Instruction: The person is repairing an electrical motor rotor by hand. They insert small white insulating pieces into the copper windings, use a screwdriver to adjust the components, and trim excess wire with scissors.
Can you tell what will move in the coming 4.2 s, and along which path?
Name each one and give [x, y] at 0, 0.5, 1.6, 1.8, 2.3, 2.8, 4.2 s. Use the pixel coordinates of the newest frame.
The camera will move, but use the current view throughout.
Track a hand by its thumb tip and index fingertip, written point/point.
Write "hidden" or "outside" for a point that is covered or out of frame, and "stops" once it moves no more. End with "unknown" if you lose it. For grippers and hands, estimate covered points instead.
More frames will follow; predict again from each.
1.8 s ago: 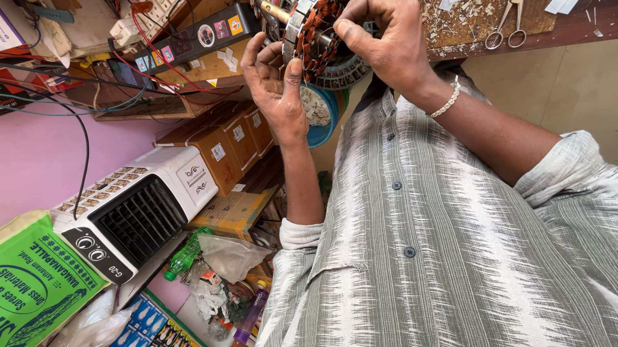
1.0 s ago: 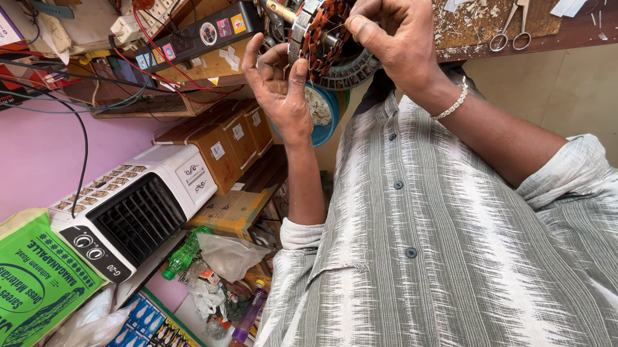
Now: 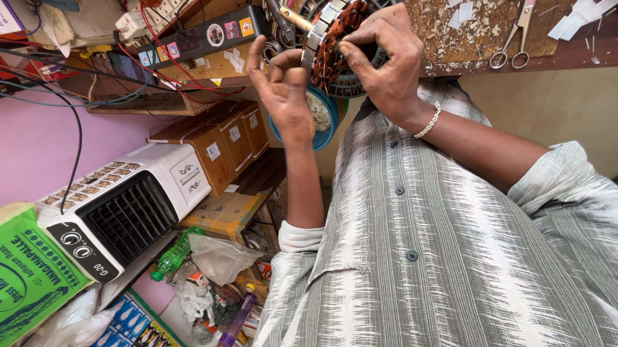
copper-wound motor rotor with shaft: [333, 40] [332, 53] [338, 50] [336, 48] [339, 45] [339, 41] [351, 98]
left hand: [298, 74]/[261, 40] [289, 42]/[286, 17] [322, 43]/[325, 16] [323, 41]/[321, 24] [311, 23]/[308, 23] outside [338, 84]/[328, 78]
right hand: [343, 45]/[351, 42] [355, 52]/[363, 55] [354, 55]/[359, 51] [351, 53]/[358, 50] [353, 50]/[359, 48] [357, 51]/[361, 51] [508, 67]/[500, 78]

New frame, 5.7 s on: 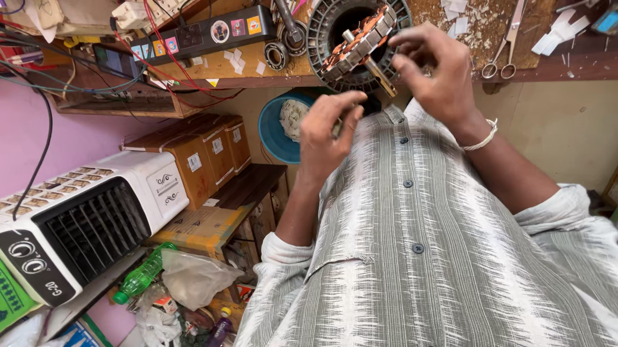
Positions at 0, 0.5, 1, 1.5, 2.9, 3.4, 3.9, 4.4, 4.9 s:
copper-wound motor rotor with shaft: [360, 44] [362, 47] [356, 46] [355, 49] [366, 39] [377, 43] [378, 46] [389, 49] [379, 63]
left hand: [359, 107]/[360, 94] [368, 119]/[369, 108] [358, 101]/[362, 102] [338, 95]/[339, 107] [298, 60]/[302, 71] [364, 28]/[361, 26] outside/[328, 9] [402, 88]/[371, 28] [381, 92]/[375, 61]
right hand: [398, 58]/[396, 49] [382, 77]/[387, 73] [376, 101]/[377, 93] [381, 98]/[386, 92] [381, 58]/[387, 56] [384, 59]/[393, 54] [441, 28]/[438, 30] [460, 23]/[451, 21] [449, 51]/[424, 47]

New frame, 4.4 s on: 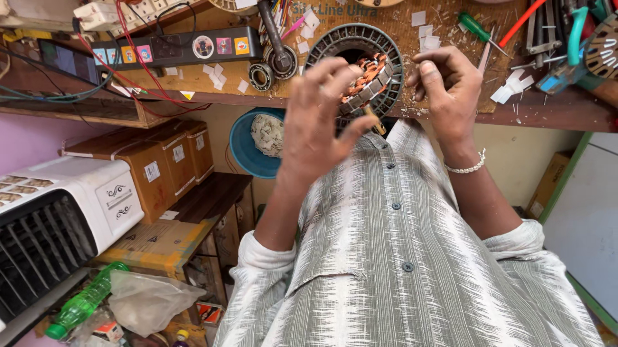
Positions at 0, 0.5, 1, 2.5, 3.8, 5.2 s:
copper-wound motor rotor with shaft: [365, 83] [354, 91] [348, 69] [332, 85] [321, 82] [327, 79]
steel scissors: [485, 58] [485, 58] [485, 58] [485, 58] [508, 95] [345, 137]
left hand: [378, 121]/[352, 67] [357, 121]/[353, 94] [336, 111]/[350, 103] [318, 111]/[320, 109] [337, 120]/[330, 114] [335, 150]/[342, 148]
right hand: [425, 62]/[418, 60] [418, 87]/[394, 80] [395, 78]/[387, 61] [429, 77]/[421, 81] [519, 108]/[518, 99] [352, 142]/[341, 136]

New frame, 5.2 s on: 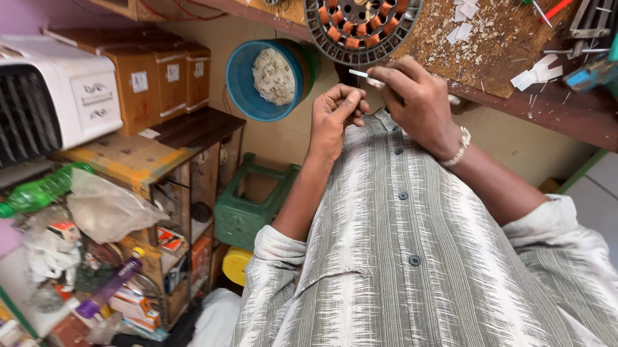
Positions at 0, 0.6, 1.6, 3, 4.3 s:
copper-wound motor rotor with shaft: [361, 12] [361, 12] [361, 12] [402, 10] [382, 78]
steel scissors: [372, 79] [381, 86] [373, 83] [439, 108] [388, 70]
left hand: [355, 93]/[362, 95] [350, 88]/[354, 78] [351, 97]/[362, 105] [381, 50]/[368, 26] [358, 82]/[363, 78]
right hand: [381, 84]/[372, 72] [378, 88]/[375, 80] [379, 90]/[378, 83] [431, 112]/[429, 110] [380, 76]/[381, 75]

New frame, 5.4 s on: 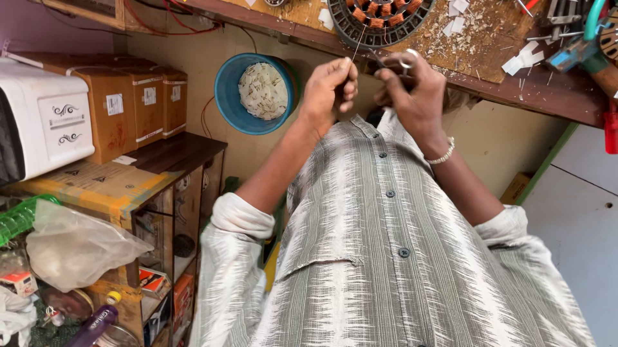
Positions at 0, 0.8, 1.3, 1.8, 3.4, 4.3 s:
copper-wound motor rotor with shaft: [382, 10] [382, 10] [382, 10] [382, 10] outside outside
round dark slotted motor housing: [380, 19] [380, 19] [380, 19] [380, 19] [360, 3] outside
steel scissors: [394, 64] [397, 69] [381, 56] [364, 64] [475, 28] hidden
left hand: [347, 59]/[351, 77] [343, 54]/[341, 18] [346, 59]/[352, 74] [339, 64]/[347, 76] outside [314, 27]/[310, 26]
right hand: [386, 68]/[385, 61] [385, 73]/[385, 64] [374, 58]/[377, 54] [363, 71]/[365, 64] [521, 26]/[514, 22] [465, 10]/[456, 16]

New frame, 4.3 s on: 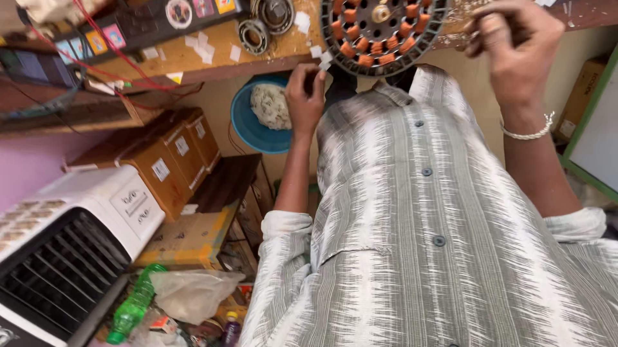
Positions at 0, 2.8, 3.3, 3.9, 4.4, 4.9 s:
copper-wound motor rotor with shaft: [380, 21] hidden hidden [436, 9] [435, 6] [434, 3]
round dark slotted motor housing: [382, 31] hidden hidden [433, 18] [453, 4] [431, 12]
small white insulating paper piece: [325, 60] [296, 73] [296, 73] [298, 76] [303, 59] [310, 39]
left hand: [319, 70]/[315, 70] [371, 74]/[356, 48] [369, 63]/[347, 34] [315, 86]/[297, 73] [316, 39]/[302, 29] [333, 39]/[317, 18]

